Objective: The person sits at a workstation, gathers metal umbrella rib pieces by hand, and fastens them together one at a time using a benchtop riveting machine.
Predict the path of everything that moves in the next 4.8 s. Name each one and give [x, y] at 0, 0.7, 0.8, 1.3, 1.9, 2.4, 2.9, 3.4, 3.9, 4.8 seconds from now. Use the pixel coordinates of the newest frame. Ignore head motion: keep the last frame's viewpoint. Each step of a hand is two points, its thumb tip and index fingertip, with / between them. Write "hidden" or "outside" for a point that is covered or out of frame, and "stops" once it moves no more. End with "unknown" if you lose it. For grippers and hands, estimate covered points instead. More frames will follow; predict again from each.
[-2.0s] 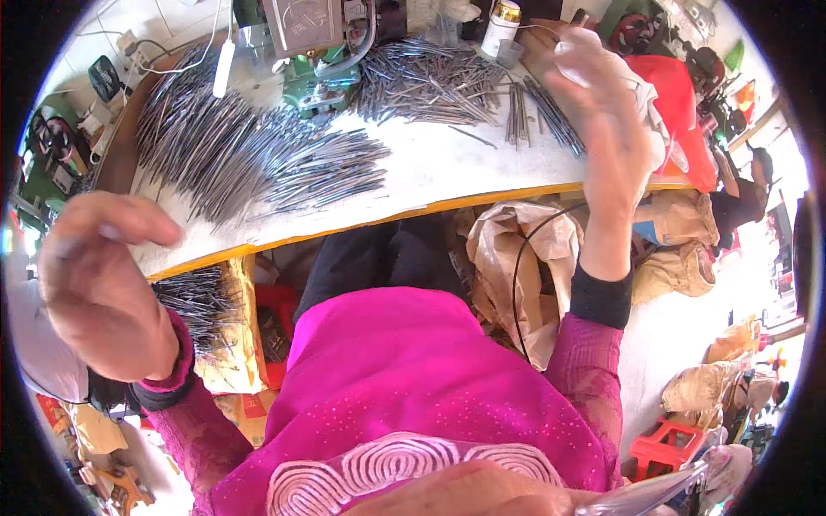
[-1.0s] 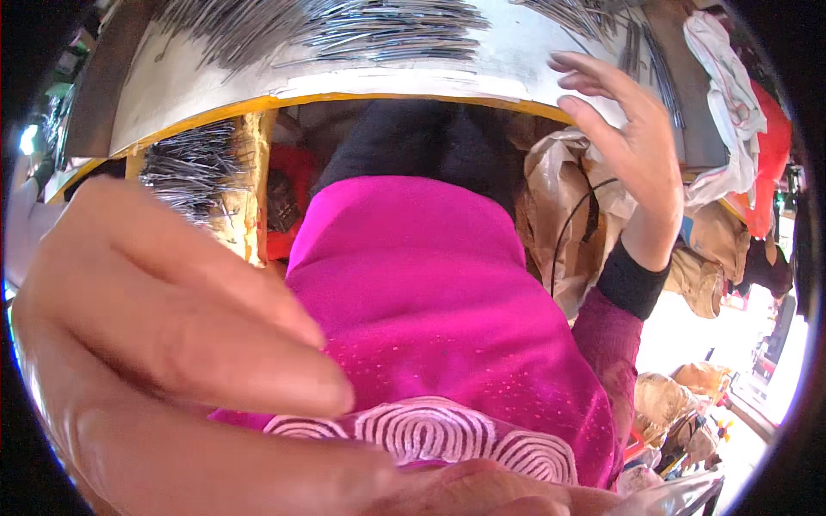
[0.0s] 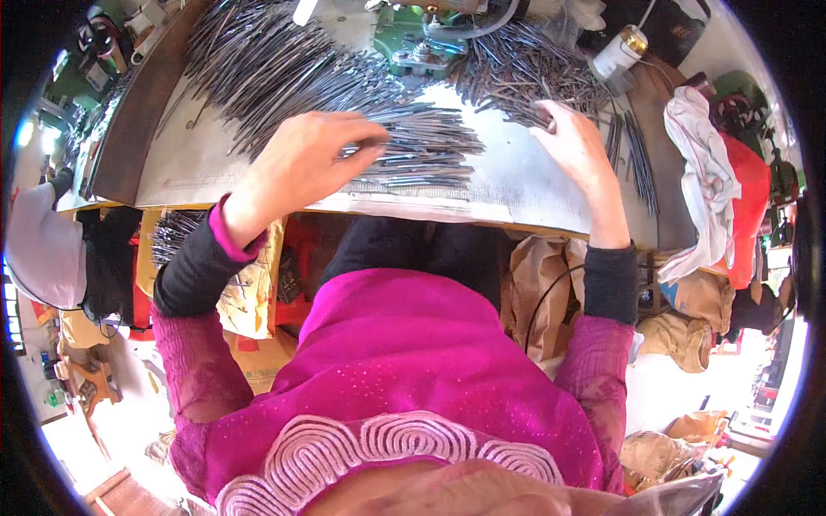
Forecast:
short metal rib link: hidden hidden hidden [507, 75] [484, 113] [470, 104] [451, 98] stops
left hand: [377, 152]/[378, 137] [406, 113]/[401, 102] [409, 112]/[404, 100] [392, 98]/[388, 88] [364, 106]/[359, 90] [337, 98]/[333, 91] [352, 108]/[344, 101] [362, 111]/[352, 102] [351, 104]/[341, 101] [364, 101]/[355, 97]
right hand: [535, 130]/[537, 110] [510, 94]/[511, 87] [513, 94]/[515, 88] [504, 68]/[502, 61] [505, 125]/[503, 117] [487, 117]/[484, 111] [472, 111]/[466, 105] [470, 113]/[463, 107] stops

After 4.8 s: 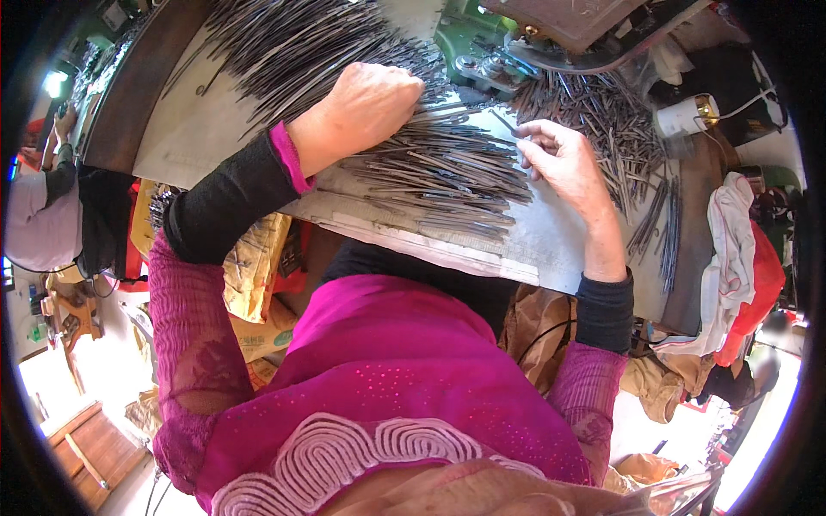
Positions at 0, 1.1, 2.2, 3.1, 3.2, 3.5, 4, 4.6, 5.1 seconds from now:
short metal rib link: [506, 124] [491, 105] hidden [508, 78] [508, 76] [512, 80] [547, 89] [544, 87] [499, 91]
medium metal rib strut: hidden [447, 111] [457, 86] [461, 69] [461, 68] [468, 69] [506, 134] [518, 136] [535, 159]
left hand: [412, 103]/[403, 96] [428, 109]/[425, 101] [475, 89]/[468, 81] [485, 69]/[474, 61] [484, 66]/[475, 74] [488, 66]/[467, 83] [438, 78]/[433, 70] [390, 53]/[393, 38] [393, 54]/[390, 41]
right hand: [523, 147]/[517, 136] [505, 125]/[497, 115] unknown

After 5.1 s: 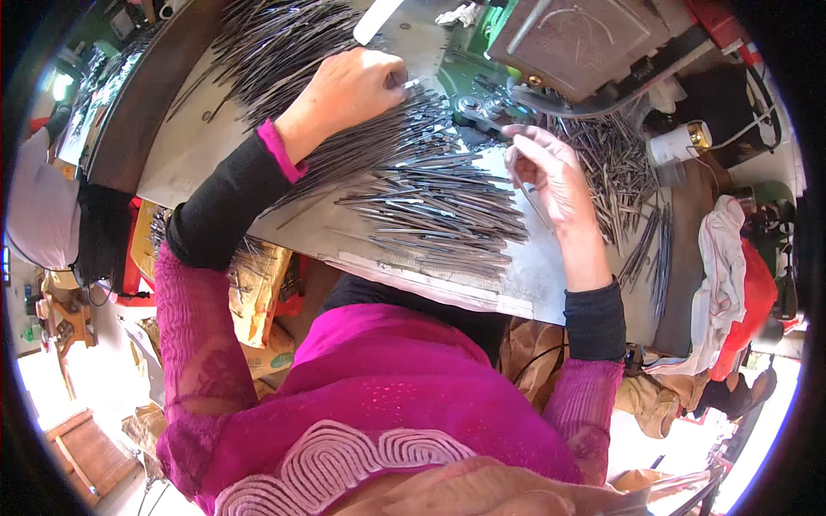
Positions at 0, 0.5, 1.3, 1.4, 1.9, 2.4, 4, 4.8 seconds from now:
short metal rib link: [498, 132] [505, 110] [507, 106] [507, 107] [505, 107] [504, 106] [503, 123] [517, 133]
medium metal rib strut: [530, 199] [525, 176] [531, 177] [532, 178] [530, 179] [529, 179] [522, 200] [472, 153]
long metal umbrella rib: [368, 110] [404, 119] [402, 118] [402, 118] [404, 120] [403, 117] [479, 182] [457, 151]
left hand: [397, 92]/[394, 78] [464, 115]/[459, 105] [471, 110]/[466, 108] [470, 108]/[466, 109] [468, 102]/[466, 106] [464, 103]/[450, 114] [492, 108]/[477, 128] [489, 150]/[479, 142]
right hand: [526, 136]/[509, 134] [507, 132]/[500, 126] [515, 124]/[500, 121] [515, 124]/[500, 121] [512, 124]/[499, 122] [508, 125]/[496, 122] [505, 145]/[493, 145] [511, 151]/[501, 149]

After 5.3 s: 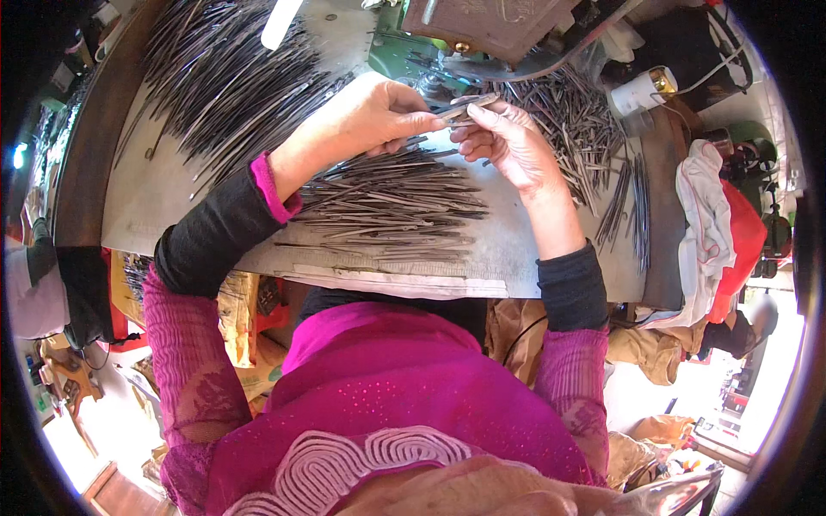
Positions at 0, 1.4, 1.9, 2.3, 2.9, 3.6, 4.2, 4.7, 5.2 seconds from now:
short metal rib link: [476, 106] [465, 84] [442, 127] [431, 109] [434, 112] [441, 103] [447, 100] [446, 100] [456, 95]
medium metal rib strut: [426, 128] [419, 96] [450, 143] [474, 183] [460, 198] [460, 195] [459, 189] [459, 190] [464, 184]
long metal umbrella rib: [407, 130] [379, 90] [379, 126] [463, 164] [446, 180] [446, 175] [448, 169] [448, 170] [449, 161]
thin metal rib wire: hidden hidden hidden hidden [339, 128] [350, 134] [361, 137] [360, 134] [388, 167]
left hand: [441, 125]/[426, 128] [408, 71]/[393, 92] [420, 118]/[409, 131] [387, 133]/[377, 111] [400, 94]/[392, 88] [421, 86]/[424, 81] [432, 78]/[432, 72] [426, 82]/[414, 94] [430, 83]/[429, 100]
right hand: [477, 109]/[460, 112] [495, 83]/[479, 82] [439, 138]/[439, 115] [455, 156]/[444, 136] [439, 161]/[428, 149] [443, 147]/[427, 140] [446, 134]/[432, 128] [444, 134]/[431, 132] [448, 115]/[438, 115]

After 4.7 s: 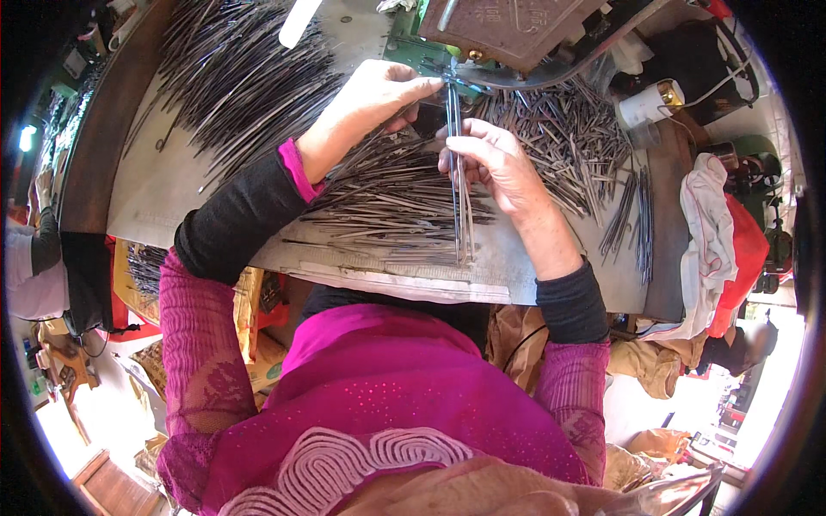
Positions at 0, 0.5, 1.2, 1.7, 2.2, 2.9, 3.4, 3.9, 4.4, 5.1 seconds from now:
short metal rib link: [457, 107] [467, 102] [462, 101] [462, 102] [583, 148] hidden hidden hidden hidden hidden
medium metal rib strut: [467, 196] [472, 190] [454, 183] [461, 186] [596, 217] hidden hidden hidden hidden hidden
long metal umbrella rib: [457, 175] [458, 167] [441, 166] [445, 169] [587, 206] hidden hidden hidden hidden hidden
thin metal rib wire: [372, 137] [398, 171] [398, 171] [401, 172] [580, 215] hidden hidden hidden hidden hidden
short metal rib link: hidden hidden hidden hidden hidden hidden [571, 179] [542, 182] [454, 138] [446, 124]
medium metal rib strut: hidden hidden hidden hidden hidden hidden hidden [409, 147] [405, 139] [397, 115]
left hand: [438, 88]/[426, 100] [443, 89]/[441, 106] [448, 86]/[440, 104] [447, 89]/[439, 110] [423, 138]/[418, 133] [412, 144]/[409, 138] [410, 139]/[410, 128] [421, 125]/[429, 113] [400, 144]/[405, 127] [416, 116]/[416, 104]
right hand: [454, 140]/[441, 137] [459, 122]/[449, 121] [451, 116]/[443, 117] [452, 116]/[440, 117] [573, 168]/[564, 162] [579, 183]/[584, 178] [573, 190]/[573, 179] [567, 197]/[564, 186] [472, 159]/[467, 157] [463, 146]/[453, 136]

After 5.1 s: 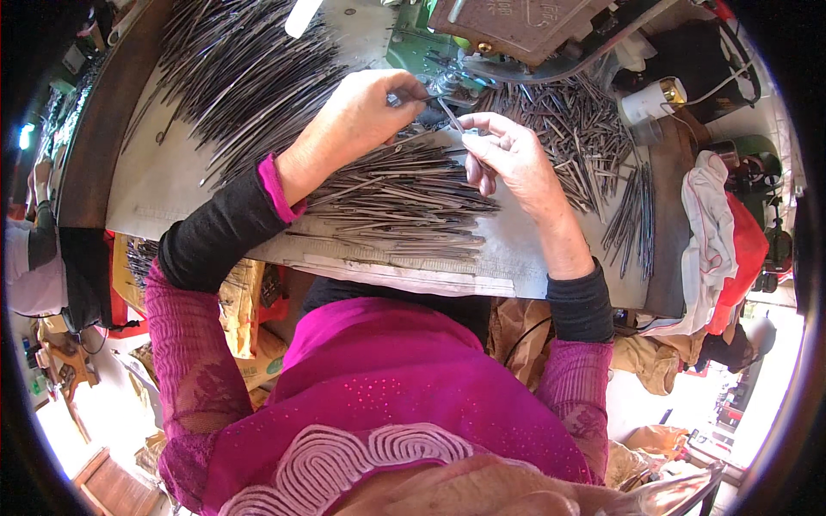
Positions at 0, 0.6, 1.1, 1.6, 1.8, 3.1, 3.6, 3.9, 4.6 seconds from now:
short metal rib link: [452, 116] [464, 92] [461, 92] [509, 100] [517, 95] [466, 85] [461, 83] [460, 86] [464, 100]
medium metal rib strut: [403, 107] [416, 89] [411, 90] [459, 148] [472, 144] [495, 153] [492, 152] [491, 153] [488, 168]
long metal umbrella rib: hidden hidden hidden hidden hidden [353, 113] [350, 115] [355, 117] [419, 165]
left hand: [422, 108]/[422, 96] [438, 81]/[440, 78] [436, 81]/[435, 87] [454, 129]/[443, 131] [323, 81]/[314, 72] [413, 82]/[411, 93] [413, 81]/[409, 86] [412, 84]/[407, 86] [438, 88]/[436, 106]
right hand: [468, 139]/[458, 129] [476, 111]/[465, 104] [480, 106]/[470, 99] [501, 107]/[482, 103] [514, 99]/[493, 97] [467, 108]/[455, 103] [468, 100]/[449, 99] [465, 105]/[449, 102] [468, 119]/[454, 110]

